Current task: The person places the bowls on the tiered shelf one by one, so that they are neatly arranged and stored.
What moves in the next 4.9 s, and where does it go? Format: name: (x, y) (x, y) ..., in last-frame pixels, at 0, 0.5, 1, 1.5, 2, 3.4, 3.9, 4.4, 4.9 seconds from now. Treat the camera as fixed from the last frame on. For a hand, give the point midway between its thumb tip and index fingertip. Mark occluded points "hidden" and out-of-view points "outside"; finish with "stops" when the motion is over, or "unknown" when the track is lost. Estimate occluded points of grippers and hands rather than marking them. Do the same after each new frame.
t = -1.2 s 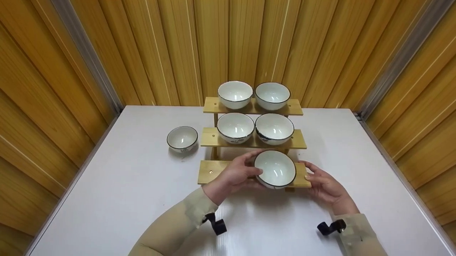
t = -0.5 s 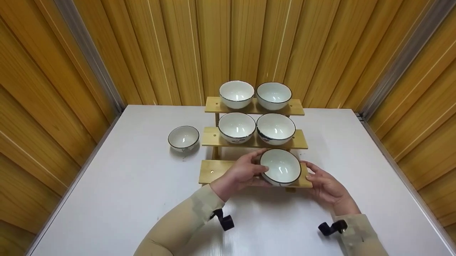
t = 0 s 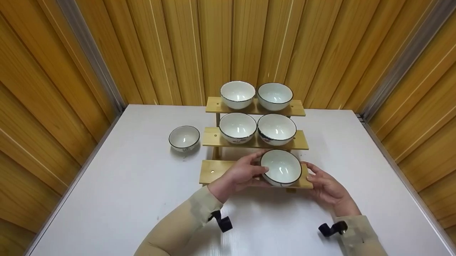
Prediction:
white ceramic bowl with dark rim: (185, 138) (185, 138) (185, 138) (185, 138) (185, 138) (176, 145) (190, 153) (214, 162) (233, 165)
left hand: (272, 162) (256, 165) (212, 160) (170, 145) (170, 143) (166, 146) (179, 153) (205, 159) (224, 160)

